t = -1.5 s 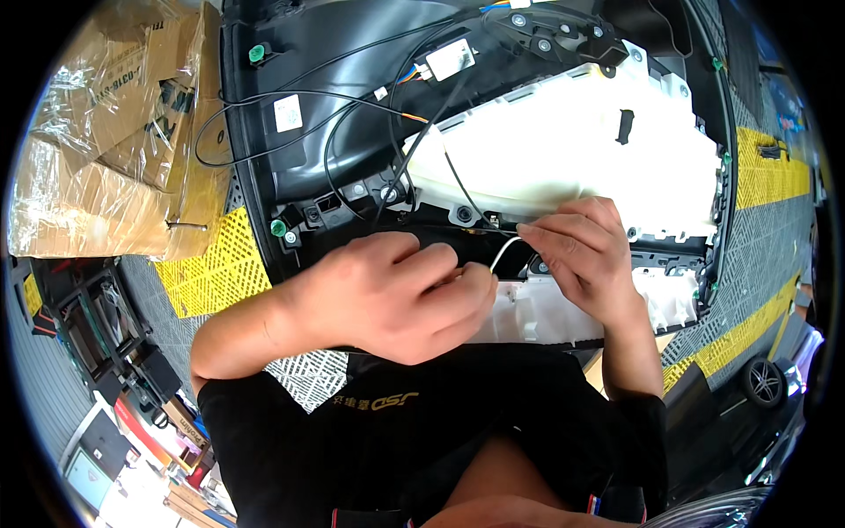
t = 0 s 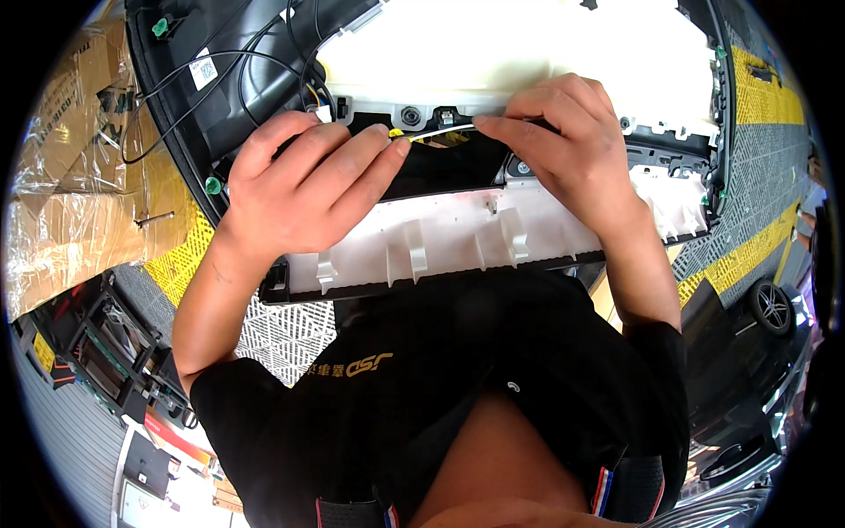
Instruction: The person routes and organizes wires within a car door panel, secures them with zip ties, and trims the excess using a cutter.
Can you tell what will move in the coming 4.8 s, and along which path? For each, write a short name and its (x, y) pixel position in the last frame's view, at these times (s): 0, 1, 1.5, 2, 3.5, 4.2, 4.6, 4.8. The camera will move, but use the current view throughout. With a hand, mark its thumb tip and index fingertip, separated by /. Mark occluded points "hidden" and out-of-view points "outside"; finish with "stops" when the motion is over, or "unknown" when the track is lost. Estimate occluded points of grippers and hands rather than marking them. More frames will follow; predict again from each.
thin white wire: (440, 132) (451, 110) (449, 106) (462, 113) (443, 115) (442, 113) (473, 115) (489, 116)
left hand: (365, 157)/(394, 140) (381, 114)/(436, 99) (390, 101)/(445, 99) (425, 95)/(469, 100) (396, 158)/(419, 129) (420, 161)/(430, 131) (413, 169)/(428, 137) (402, 157)/(428, 128)
right hand: (519, 144)/(491, 126) (503, 145)/(475, 124) (497, 148)/(474, 127) (495, 142)/(474, 122) (497, 144)/(474, 123) (503, 150)/(477, 129) (503, 152)/(476, 129) (511, 143)/(493, 122)

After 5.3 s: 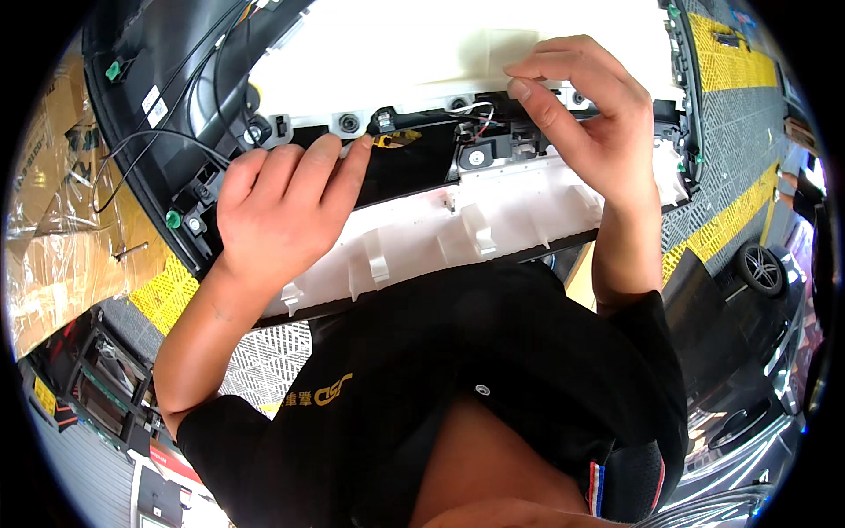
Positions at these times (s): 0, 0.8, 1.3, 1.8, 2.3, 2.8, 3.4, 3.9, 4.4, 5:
thin white wire: (473, 107) (463, 110) (463, 108) (484, 108) (492, 110) (478, 110) (462, 110) hidden hidden hidden
black wiring harness with white connectors: (205, 145) (205, 145) (205, 145) (205, 145) (205, 145) (205, 145) (301, 164) (323, 163) (331, 156) (279, 177)
left hand: (326, 167)/(355, 136) (336, 159)/(350, 149) (340, 165)/(363, 144) (355, 164)/(384, 144) (448, 106)/(457, 95) (450, 106)/(471, 100) (271, 163)/(279, 127) (305, 179)/(316, 168) (306, 172)/(320, 160) (421, 142)/(434, 129)
right hand: (511, 96)/(510, 72) (487, 113)/(490, 106) (485, 99)/(485, 76) (501, 122)/(502, 104) (507, 114)/(509, 96) (506, 116)/(511, 99) (486, 125)/(492, 114) (481, 130)/(474, 115) (487, 141)/(485, 121) (494, 143)/(487, 124)

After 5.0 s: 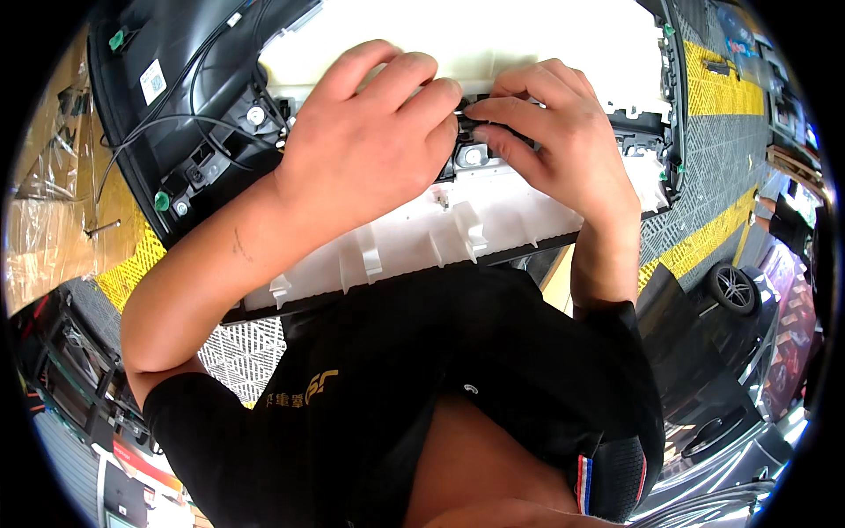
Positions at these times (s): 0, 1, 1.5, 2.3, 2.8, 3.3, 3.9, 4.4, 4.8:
black wiring harness with white connectors: (271, 145) (269, 135) (281, 134) (321, 142) (319, 140) (311, 128) (297, 126) (294, 117) (294, 117)
left hand: (418, 127)/(432, 114) (417, 114)/(421, 115) (428, 117)/(439, 118) (296, 165)/(302, 131) (296, 153)/(306, 143) (284, 151)/(303, 132) (202, 136)/(196, 112) (121, 166)/(110, 147) (193, 117)/(160, 66)
right hand: (489, 134)/(485, 115) (503, 136)/(487, 121) (507, 131)/(496, 121) (510, 125)/(471, 106) (458, 152)/(421, 135) (403, 136)/(382, 126) (423, 132)/(368, 129) (438, 141)/(383, 125) (443, 128)/(389, 114)

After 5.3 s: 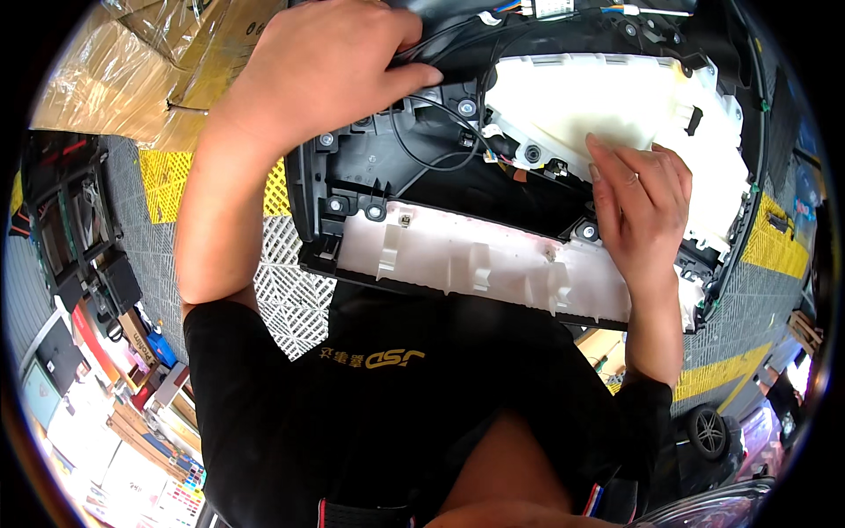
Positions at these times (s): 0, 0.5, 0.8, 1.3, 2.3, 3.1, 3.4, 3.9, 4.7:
black wiring harness with white connectors: (465, 123) (462, 112) (453, 116) (486, 96) (440, 122) stops
left hand: (386, 62)/(393, 39) outside outside outside (396, 123)/(430, 113) (418, 117)/(427, 109) (420, 109)/(423, 103) (429, 110)/(425, 107) (430, 104)/(428, 98)
right hand: (600, 173)/(591, 140) (599, 172)/(591, 141) (599, 173)/(591, 143) (601, 173)/(593, 142) (527, 187)/(496, 153) (528, 179)/(499, 142) (538, 181)/(503, 148) (544, 177)/(516, 150) (540, 183)/(529, 152)

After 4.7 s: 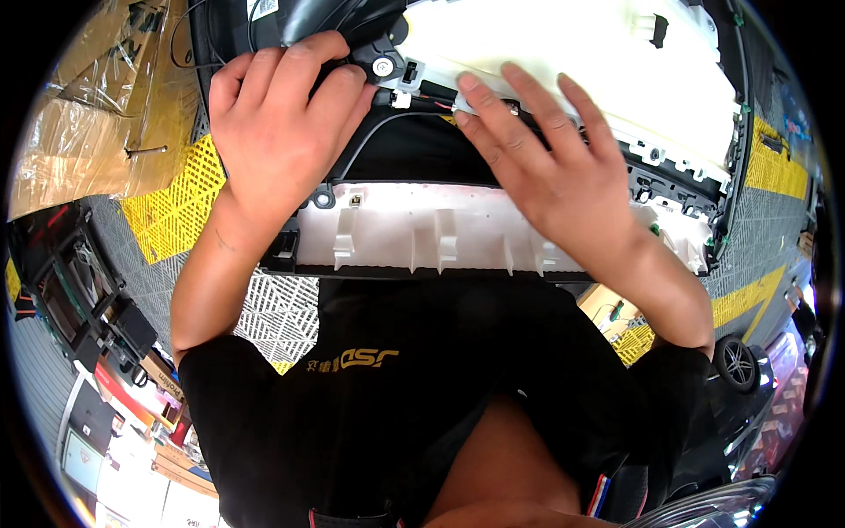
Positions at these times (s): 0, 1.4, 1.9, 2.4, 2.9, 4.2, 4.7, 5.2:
black wiring harness with white connectors: (378, 96) (384, 101) (376, 99) (390, 71) (379, 64) (383, 70) (366, 68) (363, 82)
left hand: (356, 84)/(347, 79) (348, 97)/(353, 82) (349, 128)/(360, 95) (398, 100)/(386, 53) (416, 119)/(392, 56) (260, 120)/(264, 76) (325, 83)/(339, 57) (330, 97)/(331, 67)
right hand: (500, 139)/(479, 107) (495, 140)/(488, 113) (453, 130)/(445, 117) (461, 101)/(448, 83) outside (471, 108)/(461, 95) (461, 92)/(466, 92) (468, 97)/(474, 103)

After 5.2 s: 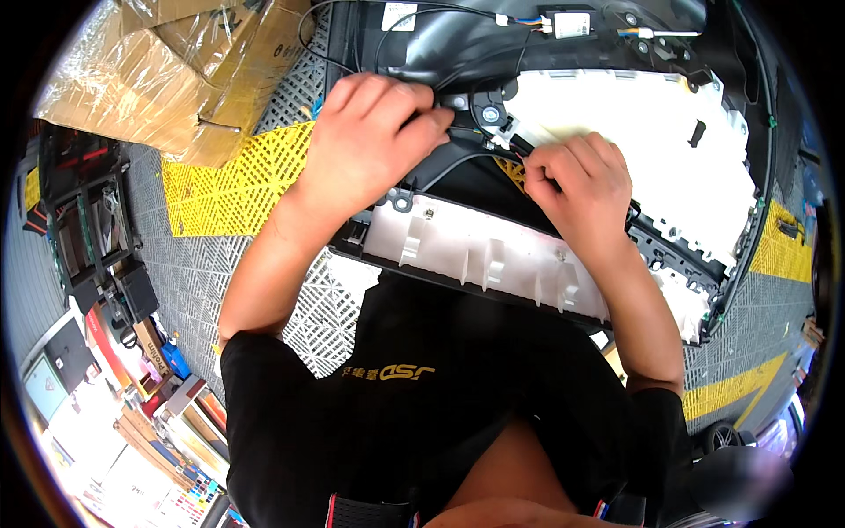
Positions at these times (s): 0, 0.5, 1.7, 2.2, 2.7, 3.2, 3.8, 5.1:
black wiring harness with white connectors: (462, 132) (448, 115) (456, 127) (462, 121) (458, 126) (458, 122) (464, 116) (468, 121)
left hand: (431, 136)/(444, 113) (390, 107)/(397, 87) (281, 120)/(283, 99) (356, 78)/outside (303, 114)/(281, 29) (305, 119)/(295, 104) (329, 9)/outside (462, 115)/(448, 90)

